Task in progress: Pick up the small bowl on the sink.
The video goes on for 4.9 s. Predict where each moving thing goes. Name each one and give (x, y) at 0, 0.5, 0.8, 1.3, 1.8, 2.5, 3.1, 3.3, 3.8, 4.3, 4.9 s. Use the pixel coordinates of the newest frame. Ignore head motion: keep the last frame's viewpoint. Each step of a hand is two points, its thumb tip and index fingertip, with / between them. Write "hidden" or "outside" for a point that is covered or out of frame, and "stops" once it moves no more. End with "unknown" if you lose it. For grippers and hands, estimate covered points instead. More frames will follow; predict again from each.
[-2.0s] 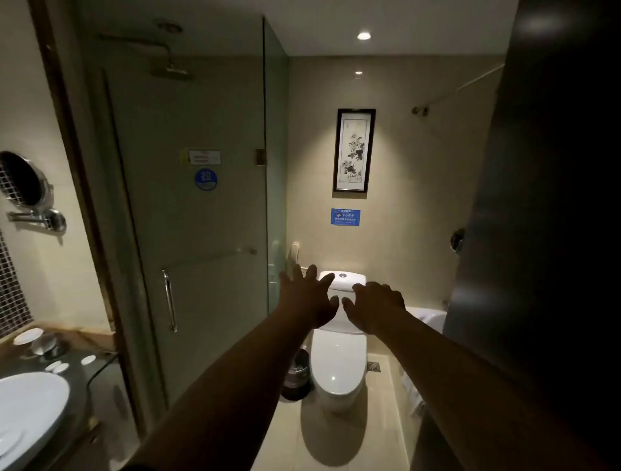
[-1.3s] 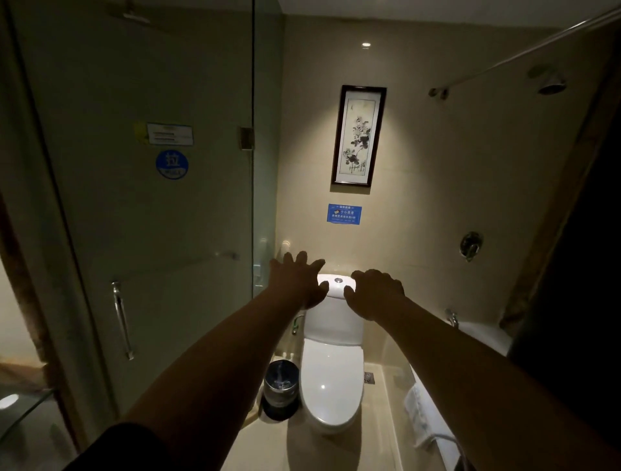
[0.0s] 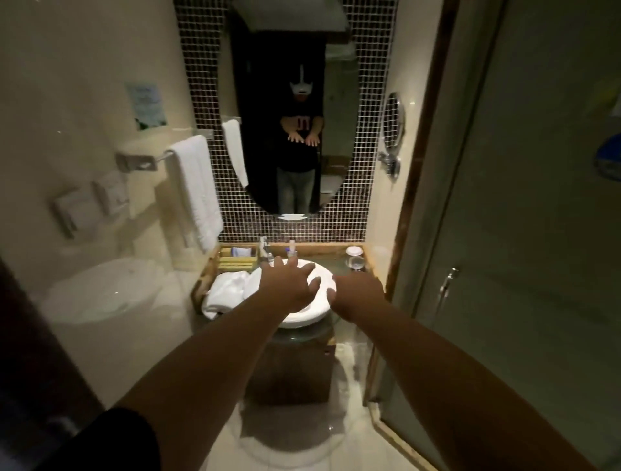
small white shell-shaped bowl: (300, 304) (300, 304) (300, 304) (300, 304) (300, 304) (300, 304) (300, 304) (300, 304) (300, 304) (295, 306) (298, 290)
left hand: (318, 278)/(311, 266) (288, 266)/(284, 254) (294, 257)/(292, 247) (297, 223)/(294, 213) (288, 221)/(286, 216) (289, 217)/(290, 211) (297, 233)/(293, 230) (301, 244)/(297, 242) (291, 287)/(290, 287) (291, 298)/(292, 298) (283, 294)/(284, 290)
right hand: (328, 285)/(333, 286) (310, 264)/(317, 269) (309, 251)/(320, 258) (306, 220)/(312, 224) (301, 221)/(304, 223) (296, 215)/(301, 214) (308, 238)/(307, 235) (309, 250)/(309, 248) (294, 303)/(299, 291) (296, 310)/(299, 295) (296, 298)/(297, 284)

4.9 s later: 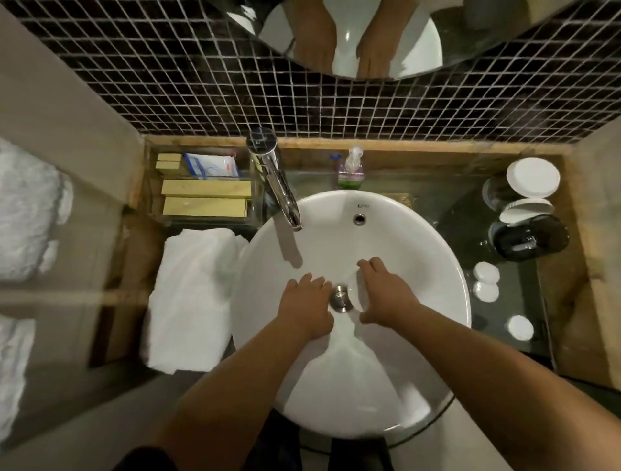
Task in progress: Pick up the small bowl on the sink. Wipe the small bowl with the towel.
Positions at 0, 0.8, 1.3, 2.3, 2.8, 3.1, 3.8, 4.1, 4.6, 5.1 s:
small white shell-shaped bowl: (363, 289) (361, 273) (360, 261) (323, 280) (274, 265) (265, 272) (246, 263) (241, 255) (239, 267) (245, 271)
small white hand towel: (192, 297) (192, 297) (192, 297) (174, 288) (181, 293) (182, 294) (210, 253) (199, 244) (224, 257) (202, 276)
left hand: (328, 309)/(329, 280) (313, 317)/(311, 286) (298, 320)/(305, 289) (240, 268)/(231, 239) (240, 255)/(223, 241) (232, 255)/(216, 240) (220, 276)/(223, 244) (225, 276)/(224, 233) (223, 280)/(211, 222) (161, 283)/(171, 256)
right hand: (359, 324)/(361, 266) (394, 280)/(353, 230) (394, 287)/(355, 234) (303, 319)/(333, 257) (242, 273)/(279, 243) (281, 256)/(274, 248) (224, 259)/(222, 259) (236, 244)/(216, 240) (236, 257)/(215, 261) (266, 254)/(250, 242)

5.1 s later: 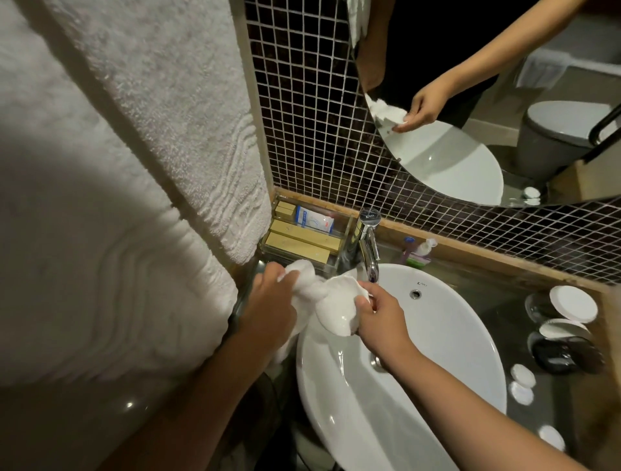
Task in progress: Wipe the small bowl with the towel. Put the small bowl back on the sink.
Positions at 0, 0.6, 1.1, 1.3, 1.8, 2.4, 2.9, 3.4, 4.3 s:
small white shell-shaped bowl: (340, 305) (321, 309) (358, 319) (356, 326) (370, 323) (487, 336) (510, 326) (518, 314) (493, 313)
small white hand towel: (299, 299) (285, 301) (282, 296) (283, 295) (267, 291) stops
left hand: (285, 294)/(296, 277) (273, 285)/(273, 273) (300, 330)/(293, 294) (295, 332)/(285, 294) (337, 341)/(329, 279) (487, 373)/(505, 311) (524, 358)/(520, 296) (523, 340)/(522, 285) (490, 308)/(493, 295)
right hand: (360, 297)/(350, 284) (339, 300)/(329, 289) (377, 316)/(367, 303) (375, 322)/(366, 310) (394, 317)/(380, 304) (497, 311)/(497, 292) (499, 350)/(528, 293) (511, 336)/(528, 286) (502, 314)/(499, 294)

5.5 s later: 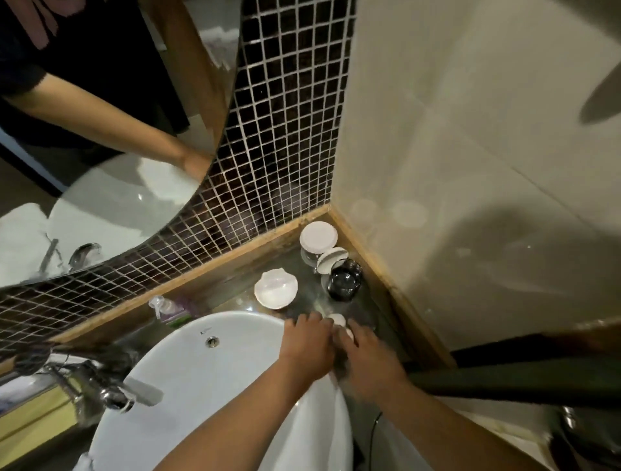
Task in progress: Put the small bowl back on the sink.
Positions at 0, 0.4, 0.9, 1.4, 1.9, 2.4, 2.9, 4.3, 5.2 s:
round white wrapped soap: (336, 320) (340, 320) (308, 301) (278, 283) (275, 285) (271, 290) hidden hidden hidden
round white wrapped soap: (347, 334) (347, 334) (341, 333) (337, 334) (336, 333) (282, 284) (272, 291) (274, 287) hidden
round white wrapped soap: (380, 353) (380, 353) hidden hidden hidden hidden hidden (290, 297) (266, 287)
left hand: (334, 339)/(330, 324) (344, 351)/(349, 317) (336, 335)/(337, 313) (279, 290)/(272, 271) (284, 293)/(276, 273) (262, 299)/(259, 289) (260, 302)/(261, 301) (315, 372)/(304, 348) (292, 343)/(289, 318)
right hand: (344, 363)/(338, 321) (370, 366)/(361, 335) (339, 348)/(342, 320) (348, 359)/(345, 340) (339, 339)/(328, 315) (289, 297)/(281, 266) (283, 302)/(270, 272) (298, 326)/(292, 311) (274, 298)/(262, 272)

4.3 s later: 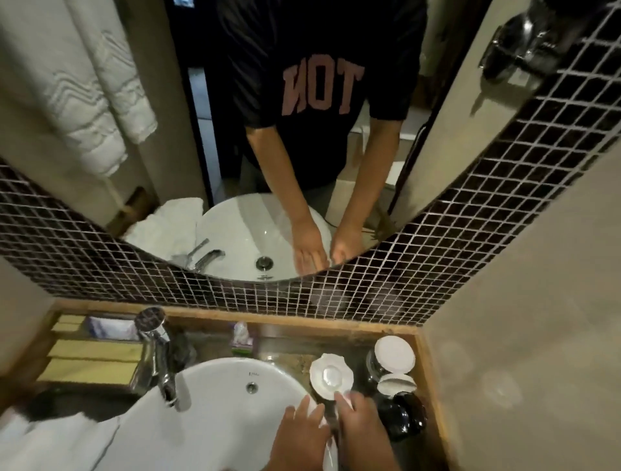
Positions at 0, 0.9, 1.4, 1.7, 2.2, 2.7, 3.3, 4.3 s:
round white wrapped soap: (344, 399) (325, 371) (326, 370) (333, 373) stops
left hand: outside/(332, 464) (320, 445)/(328, 416) (322, 433)/(327, 419) (312, 379)/(310, 361) (321, 387)/(321, 371) (321, 386)/(320, 374) (320, 390)/(318, 379) (314, 385)/(314, 366)
right hand: (335, 433)/(336, 413) (323, 385)/(325, 352) (326, 392)/(327, 353) (338, 392)/(346, 366) (328, 392)/(339, 372) (323, 396)/(338, 371) (324, 398)/(336, 375) (320, 400)/(343, 364)

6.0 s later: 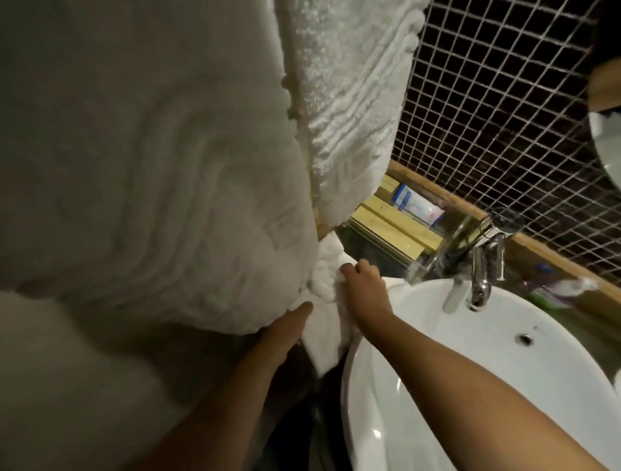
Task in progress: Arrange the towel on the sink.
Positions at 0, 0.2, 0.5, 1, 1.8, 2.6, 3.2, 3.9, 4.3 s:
small white hand towel: (328, 301) (328, 297) (329, 303) (337, 290) (334, 301) (338, 296) (387, 382) (345, 320) (328, 302)
left hand: (310, 303)/(296, 297) (300, 298)/(291, 304) (303, 317)/(295, 306) (316, 293)/(302, 271) (297, 292)/(297, 314) (302, 320)/(302, 290) (338, 351)/(339, 334) (330, 346)/(327, 330) (311, 314)/(279, 301)
right hand: (344, 286)/(344, 269) (348, 275)/(340, 254) (344, 291)/(340, 273) (355, 287)/(358, 273) (333, 286)/(340, 265) (374, 254)/(369, 235) (425, 278)/(425, 271) (404, 286)/(403, 283) (349, 271)/(350, 229)

